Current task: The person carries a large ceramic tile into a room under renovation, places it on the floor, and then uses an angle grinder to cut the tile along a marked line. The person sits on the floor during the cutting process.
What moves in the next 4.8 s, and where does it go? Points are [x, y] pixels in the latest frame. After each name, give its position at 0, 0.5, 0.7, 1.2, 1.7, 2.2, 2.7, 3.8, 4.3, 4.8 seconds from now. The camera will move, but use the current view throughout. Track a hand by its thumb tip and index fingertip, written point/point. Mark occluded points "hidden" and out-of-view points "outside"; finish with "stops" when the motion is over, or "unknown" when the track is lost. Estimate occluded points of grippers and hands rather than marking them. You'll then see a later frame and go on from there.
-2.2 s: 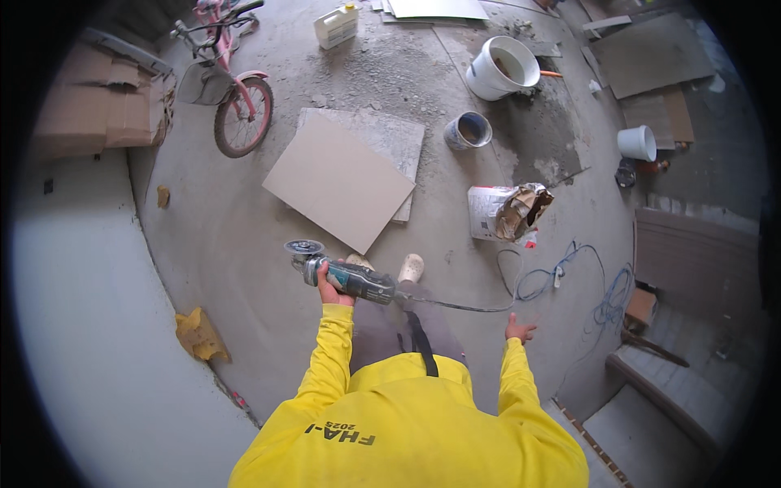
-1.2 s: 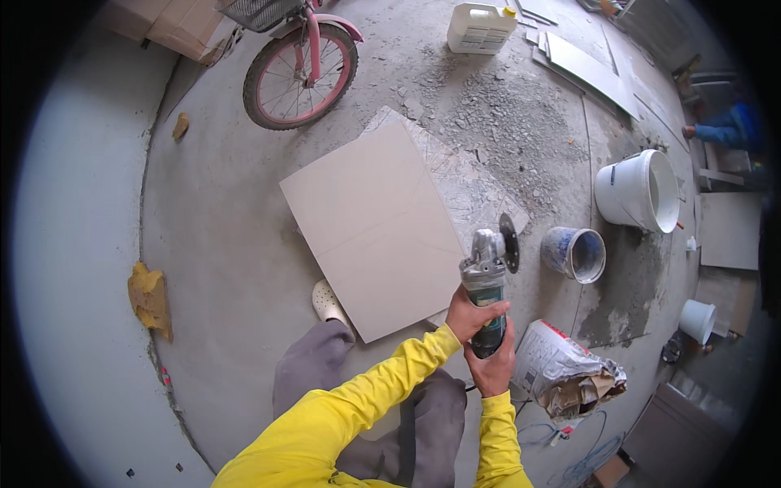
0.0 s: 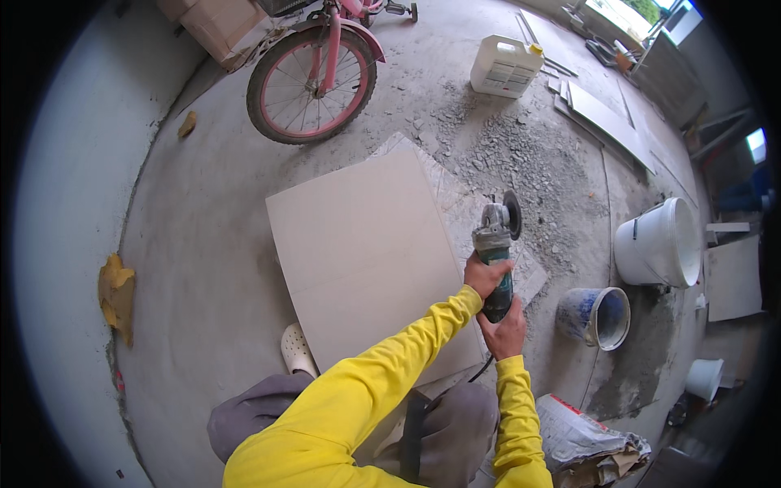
teal corded angle grinder: [494, 256] [408, 178] [404, 173] [401, 170] [401, 170] [402, 169] [401, 168] [403, 169] [403, 171] [453, 219]
left hand: [510, 261]/[498, 253] [419, 172]/[415, 177] [416, 166]/[408, 173] [412, 164]/[401, 173] [411, 165]/[401, 172] [410, 165]/[398, 172] [411, 164]/[399, 171] [412, 165]/[399, 172] [413, 164]/[403, 172] [436, 223]/[426, 204]
right hand: [479, 310]/[509, 294] [405, 228]/[429, 213] [401, 220]/[424, 206] stops

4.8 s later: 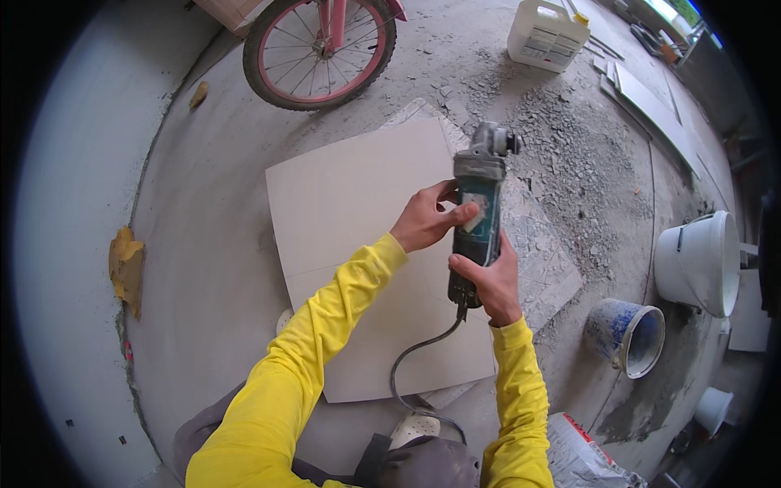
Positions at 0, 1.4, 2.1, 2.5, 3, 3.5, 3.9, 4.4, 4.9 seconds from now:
teal corded angle grinder: [478, 205] [600, 382] [692, 420] [657, 433] [534, 280] [490, 201] [529, 200] [446, 135] [424, 118]
large beige ceramic tile: [372, 250] [390, 245] [390, 245] [395, 226] [373, 220] stops
left hand: [456, 209]/[447, 184] [354, 335]/[319, 316] [401, 310]/[405, 269] [375, 297]/[389, 255] [532, 300]/[527, 277] [521, 203]/[503, 198] [552, 204]/[536, 201] [465, 137]/[456, 140] [442, 118]/[436, 127]
right hand: [456, 260]/[475, 231] [562, 413]/[584, 392] [652, 447]/[674, 429] [610, 473]/[636, 447] [527, 354]/[545, 297] [508, 269]/[537, 224] [523, 256]/[556, 237] [446, 190]/[474, 176] [423, 167]/[448, 157]

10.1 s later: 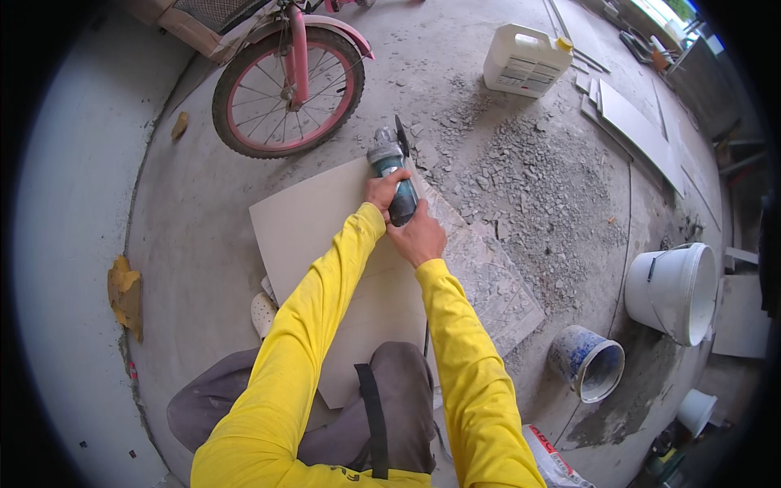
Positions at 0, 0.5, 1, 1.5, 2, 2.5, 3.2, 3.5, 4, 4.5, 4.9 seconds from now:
teal corded angle grinder: [393, 174] [395, 180] [394, 177] [396, 185] [396, 184] [397, 185] [396, 189] [397, 189] [399, 195] [397, 189] [399, 195]
left hand: [408, 171]/[404, 179] [411, 178]/[406, 186] [408, 173]/[405, 181] [412, 182]/[408, 190] [411, 181]/[407, 189] [412, 183]/[408, 190] [412, 186]/[408, 195] [412, 186]/[407, 194] [416, 194]/[411, 201] [412, 186]/[409, 193] [415, 192]/[411, 199]
right hand: [386, 222]/[418, 213] [389, 230]/[420, 218] [389, 226]/[420, 214] [393, 235]/[422, 222] [391, 233]/[421, 222] [392, 235]/[422, 223] [390, 238]/[421, 227] [391, 237]/[422, 226] [399, 246]/[426, 234] [391, 237]/[423, 227] [397, 245]/[426, 232]

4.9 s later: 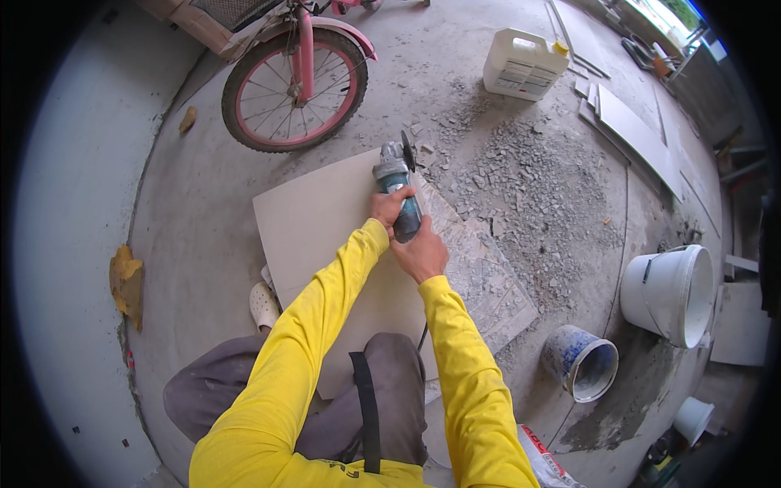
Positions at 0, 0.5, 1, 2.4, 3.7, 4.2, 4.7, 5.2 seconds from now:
teal corded angle grinder: [397, 190] [397, 190] [398, 193] [400, 201] [401, 204] [400, 202] [403, 210] [400, 204]
right hand: [394, 238]/[422, 227] [393, 237]/[421, 227] [394, 240]/[422, 229] [397, 250]/[426, 238] [397, 253]/[426, 241] [397, 251]/[425, 238] [395, 258]/[428, 247] [397, 252]/[426, 240]

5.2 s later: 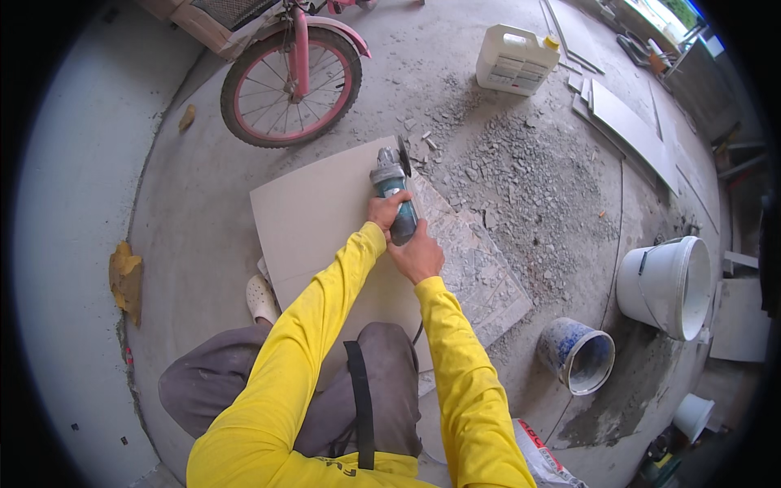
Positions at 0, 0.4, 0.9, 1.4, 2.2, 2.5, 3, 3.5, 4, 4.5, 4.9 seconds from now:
teal corded angle grinder: [393, 195] [396, 202] [395, 201] [396, 203] [395, 204] [396, 203] [398, 212] stops
left hand: [409, 193]/[405, 199] [412, 200]/[407, 207] [411, 200]/[408, 207] [413, 202]/[409, 209] [412, 203]/[407, 208] [411, 201]/[408, 207] [415, 211]/[410, 217] stops
right hand: [390, 242]/[418, 230] [388, 249]/[421, 237] [392, 249]/[421, 237] [389, 250]/[421, 239] [389, 250]/[421, 240] [390, 249]/[420, 239] [395, 260]/[424, 248] stops

